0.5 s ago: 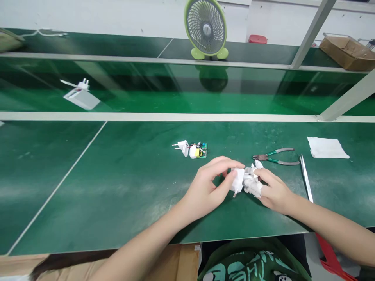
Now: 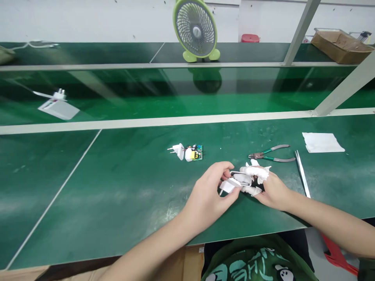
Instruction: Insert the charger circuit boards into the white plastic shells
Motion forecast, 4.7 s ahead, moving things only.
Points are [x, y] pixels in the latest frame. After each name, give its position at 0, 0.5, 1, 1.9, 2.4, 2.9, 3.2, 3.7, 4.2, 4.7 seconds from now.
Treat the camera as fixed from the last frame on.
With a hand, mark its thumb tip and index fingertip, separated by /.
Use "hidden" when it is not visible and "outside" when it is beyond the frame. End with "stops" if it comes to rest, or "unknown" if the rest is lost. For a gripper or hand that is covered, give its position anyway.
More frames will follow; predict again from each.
charger circuit board with white plug: [232, 184] [239, 175] [239, 175] [236, 176] [242, 175] [246, 174] [252, 152] [246, 156] [234, 184] [225, 174]
white plastic shell: [243, 179] [243, 179] [246, 179] [246, 179] [248, 181] [249, 183] [252, 176] [253, 176] [249, 183] [240, 174]
left hand: [234, 185]/[234, 171] [230, 176]/[241, 174] [232, 184]/[241, 182] [241, 185]/[226, 179] [203, 190]/[206, 163] [200, 185]/[205, 163] [237, 213]/[227, 171] [246, 206]/[234, 171] [250, 197]/[244, 174] [238, 179]/[236, 170]
right hand: [246, 188]/[242, 172] [245, 187]/[243, 171] [249, 184]/[245, 173] [251, 186]/[241, 182] unknown

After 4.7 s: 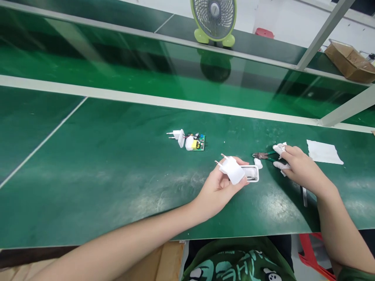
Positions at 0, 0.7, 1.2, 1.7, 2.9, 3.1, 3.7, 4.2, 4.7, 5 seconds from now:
charger circuit board with white plug: [233, 170] [228, 166] [229, 168] [232, 174] [236, 180] [237, 181] [231, 171] [232, 173] stops
white plastic shell: [249, 173] [246, 167] [245, 166] [244, 166] [245, 165] [247, 168] [249, 171] [250, 173] stops
metal tweezers: [304, 192] [313, 171] [331, 162] [299, 202] [298, 210] [300, 207] [302, 201] [308, 202] [302, 203] [302, 202]
left hand: [248, 178]/[244, 168] [246, 170]/[235, 168] [246, 173]/[237, 164] [245, 178]/[236, 166] [247, 183]/[239, 169] [249, 186]/[241, 170] [246, 175]/[239, 169] [248, 179]/[240, 171] stops
right hand: [277, 163]/[275, 157] [312, 164]/[311, 155] [313, 159]/[308, 149] [274, 185]/[277, 196] [275, 195]/[267, 192] [274, 189]/[268, 191] [273, 185]/[270, 193] [280, 183]/[279, 193] [278, 186]/[274, 194] [277, 184]/[273, 191]

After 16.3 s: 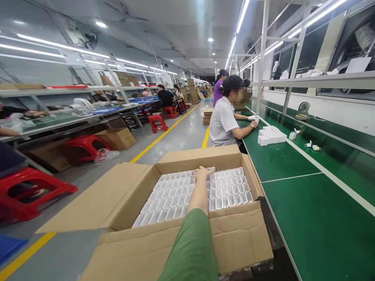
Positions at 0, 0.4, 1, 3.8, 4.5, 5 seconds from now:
row of white plastic shells: [203, 172] [203, 172] [287, 202] hidden outside outside
row of white plastic shells: hidden hidden hidden [174, 178] [338, 255] outside
left hand: [209, 170]/[201, 169] [209, 170]/[201, 170] [288, 212]/[293, 183] [183, 174]/[176, 173] outside outside

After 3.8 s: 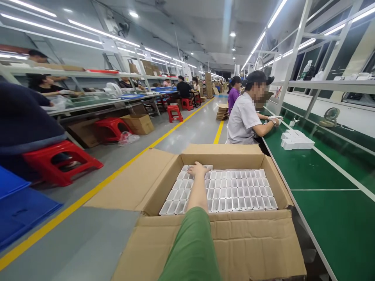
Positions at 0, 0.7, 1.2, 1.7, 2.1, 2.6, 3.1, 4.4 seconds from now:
row of white plastic shells: [198, 169] outside outside outside outside stops
left hand: [207, 167]/[200, 165] outside outside unknown

